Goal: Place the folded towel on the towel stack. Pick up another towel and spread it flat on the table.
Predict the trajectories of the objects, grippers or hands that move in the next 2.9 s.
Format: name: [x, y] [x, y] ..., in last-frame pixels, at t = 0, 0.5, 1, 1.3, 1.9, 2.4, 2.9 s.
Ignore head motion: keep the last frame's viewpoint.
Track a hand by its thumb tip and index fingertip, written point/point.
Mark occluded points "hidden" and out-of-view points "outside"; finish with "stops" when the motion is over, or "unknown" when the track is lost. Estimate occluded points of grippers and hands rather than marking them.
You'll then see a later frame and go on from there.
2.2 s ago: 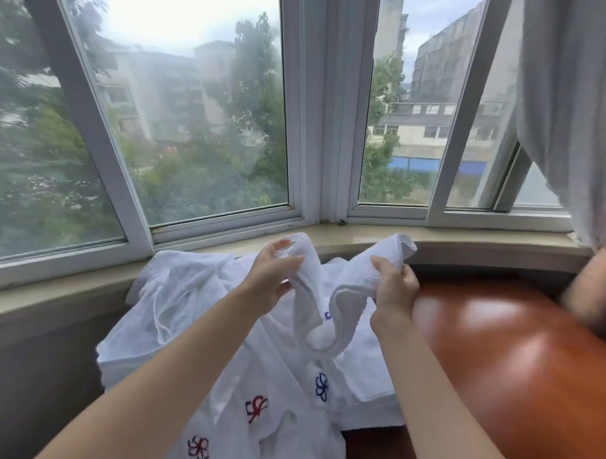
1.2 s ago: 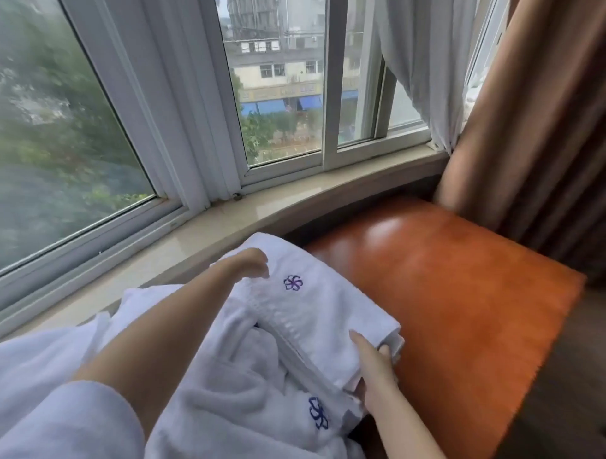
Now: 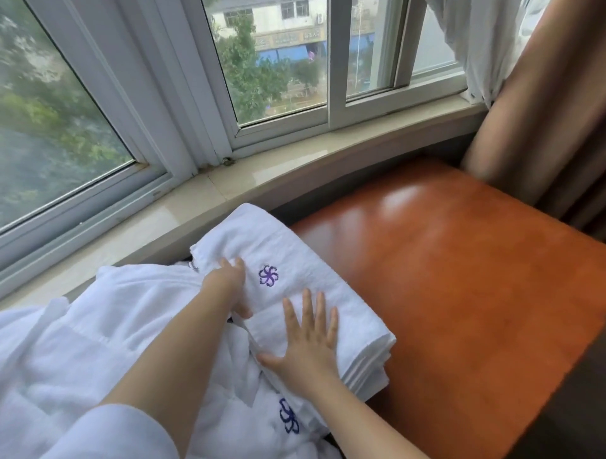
white towel with purple flower: hidden hidden hidden hidden [82, 415] outside outside
left hand: [248, 313]/[232, 252] [259, 316]/[242, 270] [261, 312]/[247, 300] [182, 323]/[197, 314] outside/[22, 392] outside outside
right hand: [255, 348]/[288, 302] [270, 344]/[309, 282] [271, 346]/[311, 290] [276, 360]/[277, 325] outside/[178, 421] outside unknown

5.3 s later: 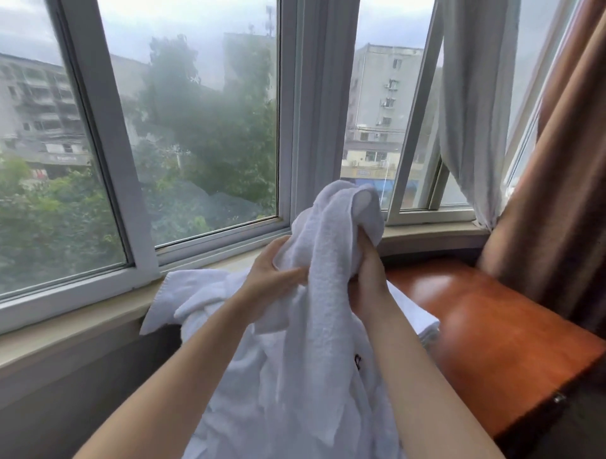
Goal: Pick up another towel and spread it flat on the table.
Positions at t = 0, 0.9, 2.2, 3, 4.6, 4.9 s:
white towel with purple flower: [327, 274] [493, 273] [561, 280] [558, 287] [482, 299] [494, 285]
left hand: [316, 275]/[306, 239] [489, 253]/[473, 235] [556, 268]/[540, 258] [552, 276]/[537, 270] [501, 293]/[496, 311] [501, 285]/[501, 284]
right hand: [348, 223]/[332, 231] [512, 227]/[481, 240] [559, 249]/[544, 260] [538, 273]/[520, 275] unknown

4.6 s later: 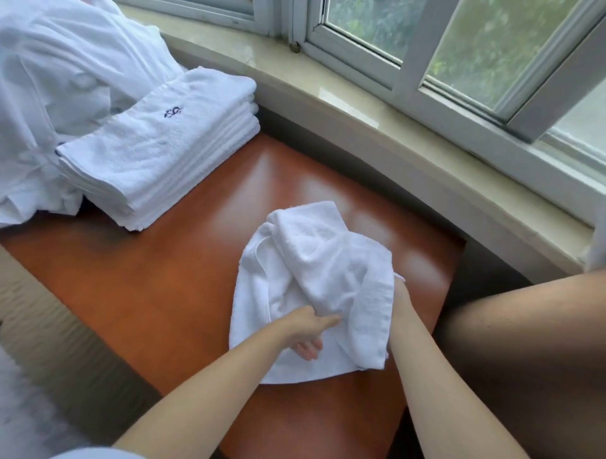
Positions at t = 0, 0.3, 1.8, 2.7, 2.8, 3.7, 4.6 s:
white towel with purple flower: [312, 289] [319, 286] [298, 306] [310, 337] [303, 334] [295, 332] [295, 341]
left hand: [342, 316]/[321, 324] [355, 311]/[354, 310] [221, 370]/[225, 360] [198, 433]/[205, 429] outside/[194, 455] [187, 207]/[189, 204] [192, 392]/[196, 379]

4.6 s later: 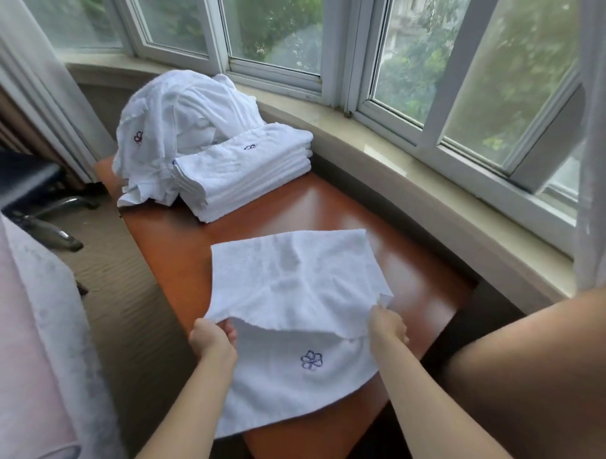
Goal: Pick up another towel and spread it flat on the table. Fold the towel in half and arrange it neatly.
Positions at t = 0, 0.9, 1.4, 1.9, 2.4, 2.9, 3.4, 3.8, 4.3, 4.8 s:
white towel with purple flower: [295, 317] [308, 327] [313, 350] [316, 357] [313, 355] [314, 361] [330, 378] [333, 427] [297, 262] [314, 386]
left hand: [209, 326]/[216, 316] [250, 360]/[255, 358] [168, 333]/[167, 329] [226, 420]/[227, 433] [218, 417]/[225, 407] [202, 420]/[206, 430] [185, 345]/[186, 371] [94, 304]/[113, 322] [117, 263]/[131, 271] [192, 416]/[189, 415]
right hand: [381, 311]/[380, 318] [389, 333]/[387, 339] [447, 307]/[458, 292] [414, 400]/[412, 397] [414, 411]/[407, 405] [406, 402]/[397, 398] [467, 310]/[459, 313] [511, 258]/[507, 272] [474, 220]/[452, 218] [444, 358]/[438, 344]

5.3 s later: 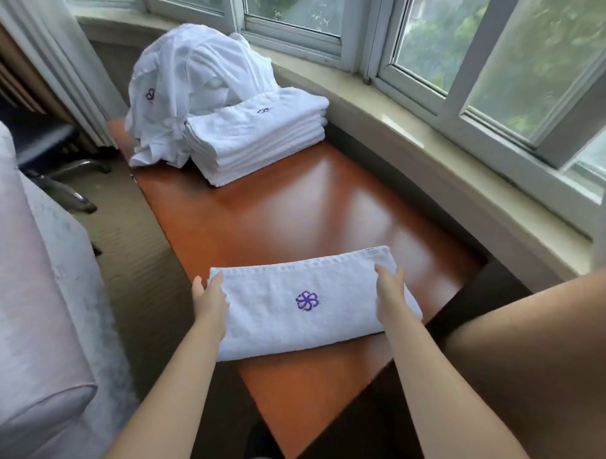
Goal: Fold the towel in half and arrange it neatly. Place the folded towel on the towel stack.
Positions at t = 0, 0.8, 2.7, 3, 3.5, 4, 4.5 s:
white towel with purple flower: [308, 305] [312, 349] [154, 85] [152, 60] [193, 56] [187, 71] [237, 73]
left hand: [221, 274]/[196, 277] [231, 361]/[225, 356] [138, 18]/[145, 25] [154, 4]/[171, 15] [210, 13]/[207, 10] [224, 35]/[234, 38] [283, 25]/[292, 26]
right hand: [376, 265]/[399, 266] [392, 343]/[396, 337] [208, 44]/[202, 41] [200, 26]/[169, 12] [235, 26]/[213, 12] [183, 58]/[189, 67] [209, 109]/[200, 97]

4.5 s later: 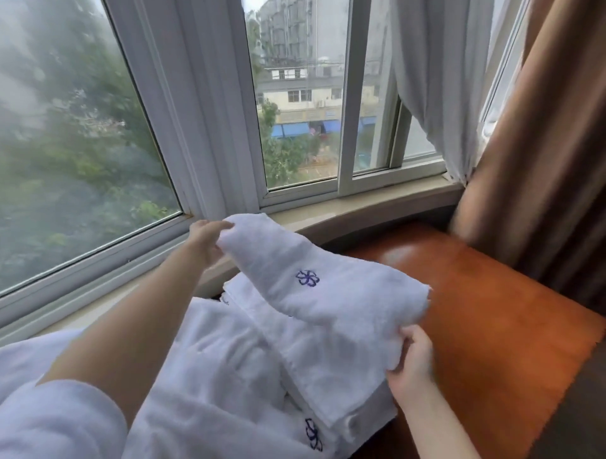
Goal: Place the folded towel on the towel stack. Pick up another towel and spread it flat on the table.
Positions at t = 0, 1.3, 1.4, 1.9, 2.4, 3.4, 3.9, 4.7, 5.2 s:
white towel with purple flower: [327, 289] [314, 320] [316, 321] stops
white towel with red flower: outside outside outside outside outside outside outside [524, 419] [530, 342]
left hand: [234, 229]/[224, 225] [253, 304]/[250, 294] [268, 315]/[266, 301] [256, 324]/[267, 313] outside/[144, 399] outside outside [496, 354]/[501, 360] [507, 291]/[515, 299]
right hand: [392, 333]/[388, 334] [344, 380]/[383, 367] [342, 383]/[393, 355] [287, 392]/[301, 371] outside outside unknown

